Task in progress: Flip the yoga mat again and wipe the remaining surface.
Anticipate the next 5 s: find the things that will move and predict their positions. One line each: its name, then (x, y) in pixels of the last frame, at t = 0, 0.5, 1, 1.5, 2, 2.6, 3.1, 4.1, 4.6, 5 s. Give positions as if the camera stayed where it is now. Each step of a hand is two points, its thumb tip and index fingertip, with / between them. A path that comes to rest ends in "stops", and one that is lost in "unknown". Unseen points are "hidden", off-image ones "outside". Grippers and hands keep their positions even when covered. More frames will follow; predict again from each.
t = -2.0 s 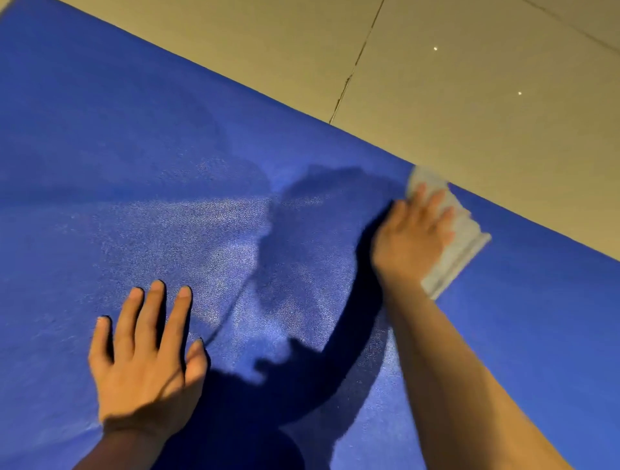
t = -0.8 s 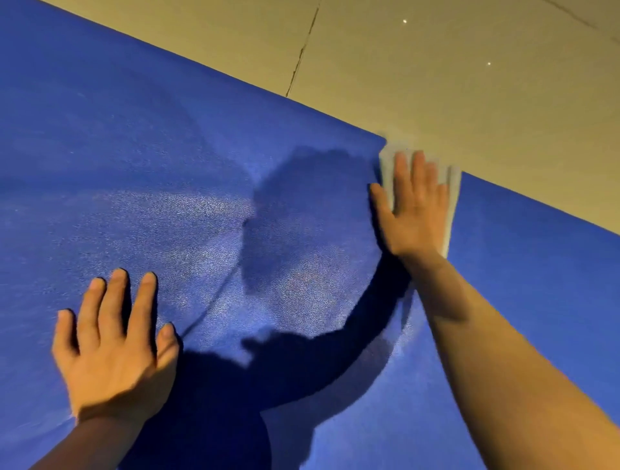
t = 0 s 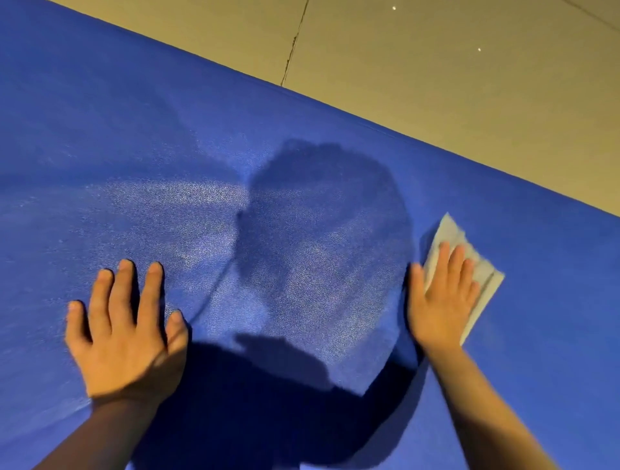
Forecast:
white wet wipe: (463, 271) (209, 188) (497, 243) (186, 137) (192, 212) (412, 199) (313, 185) (361, 263) (432, 233) (471, 236)
right hand: (416, 264)/(444, 241) (165, 213)/(175, 171) (463, 232)/(488, 219) (161, 181)/(150, 149) (167, 264)/(167, 225) (363, 192)/(388, 174) (265, 236)/(263, 203) (420, 243)/(423, 228) (412, 239)/(432, 213) (429, 234)/(457, 207)

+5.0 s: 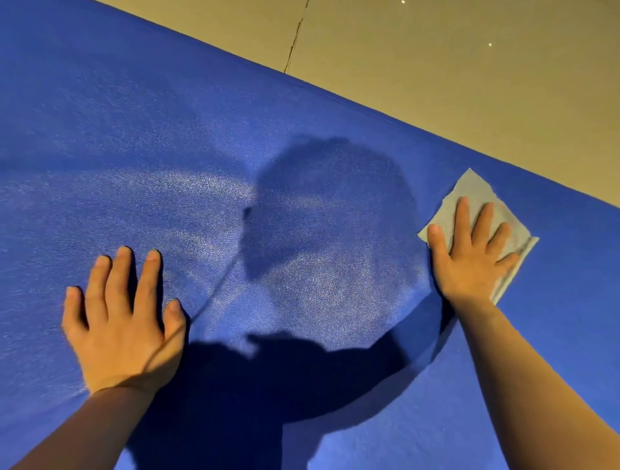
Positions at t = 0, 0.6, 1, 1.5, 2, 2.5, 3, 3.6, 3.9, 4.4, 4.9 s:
white wet wipe: (478, 231) (222, 248) (478, 291) (300, 328) (115, 324) (371, 385) (123, 433) (157, 467) (175, 464) outside (141, 387)
left hand: (169, 298)/(141, 253) (166, 296)/(142, 256) (168, 299)/(145, 256) (114, 395)/(107, 344) outside/(9, 428) outside/(23, 415) (39, 469)/(22, 420) outside/(58, 447) outside/(163, 430) outside (177, 430)/(205, 370)
right hand: (434, 229)/(463, 201) (198, 284)/(193, 242) (453, 283)/(466, 260) (271, 356)/(272, 311) (67, 373)/(77, 309) (340, 405)/(357, 352) outside/(92, 417) outside/(288, 420) outside/(290, 422) stops

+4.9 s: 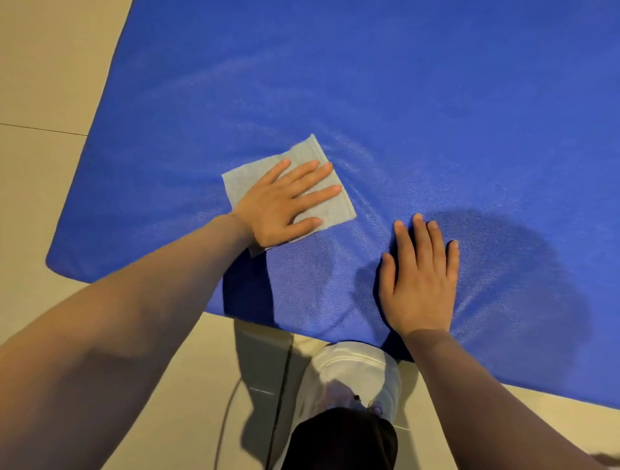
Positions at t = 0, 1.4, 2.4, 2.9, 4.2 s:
white wet wipe: (289, 190) (193, 258) (331, 227) (268, 273) (319, 303)
left hand: (316, 221)/(330, 188) (221, 251)/(196, 233) (360, 227)/(342, 188) (290, 300)/(306, 262) (335, 336)/(369, 321)
right hand: (393, 252)/(406, 223) (391, 258)/(399, 229) (479, 272)/(490, 243) (491, 269)/(493, 241) (489, 271)/(490, 242)

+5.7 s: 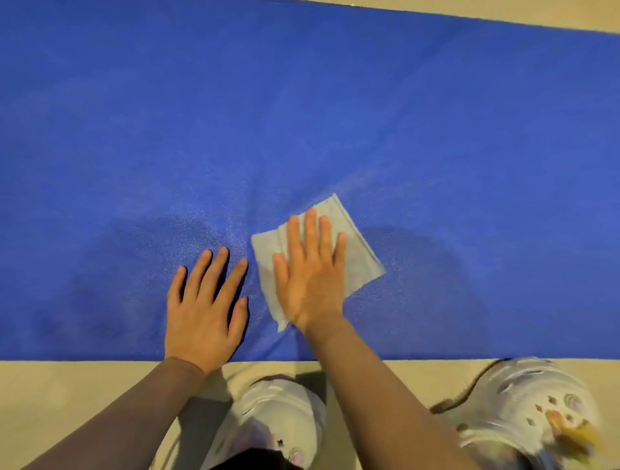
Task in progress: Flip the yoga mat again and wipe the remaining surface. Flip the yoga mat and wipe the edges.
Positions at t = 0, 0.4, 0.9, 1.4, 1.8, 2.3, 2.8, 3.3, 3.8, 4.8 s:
white wet wipe: (315, 262) (463, 295) (391, 331) (470, 335) outside outside (606, 344) hidden (472, 148) (520, 280)
blue yoga mat: (310, 174) (310, 174) (310, 174) (398, 203) (478, 167) (399, 123) (342, 141) outside (252, 31) (257, 189)
left hand: (240, 292)/(235, 263) (239, 294)/(237, 262) (317, 333)/(308, 288) (315, 375)/(353, 332) (387, 323)/(429, 295) (102, 333)/(171, 216) (463, 364)/(478, 251) unknown
right hand: (285, 252)/(301, 223) (435, 279)/(453, 259) (361, 330)/(362, 299) (443, 317)/(444, 281) (597, 372)/(606, 343) outside outside unknown

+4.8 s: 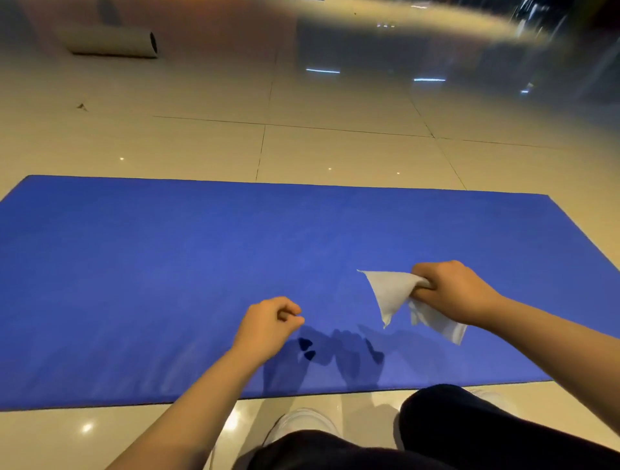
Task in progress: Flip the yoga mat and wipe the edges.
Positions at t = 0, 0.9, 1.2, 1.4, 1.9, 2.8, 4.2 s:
white wet wipe: (407, 296) (424, 314) (357, 318) (220, 318) outside (236, 364) (230, 340)
right hand: (413, 287)/(418, 295) (428, 303)/(428, 309) (346, 301)/(343, 300) (235, 301)/(215, 304) (89, 303)/(144, 218) (259, 339)/(262, 329) (324, 297)/(327, 280)

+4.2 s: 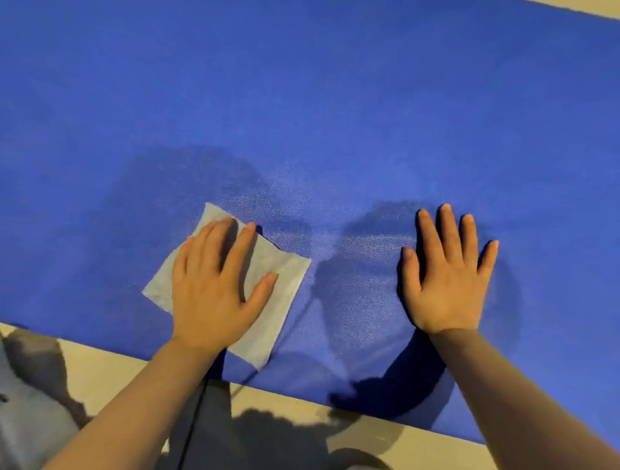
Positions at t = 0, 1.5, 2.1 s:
white wet wipe: (232, 286) (222, 175) (347, 232)
left hand: (266, 264)/(243, 225) (246, 162)/(238, 133) (370, 232)/(369, 203)

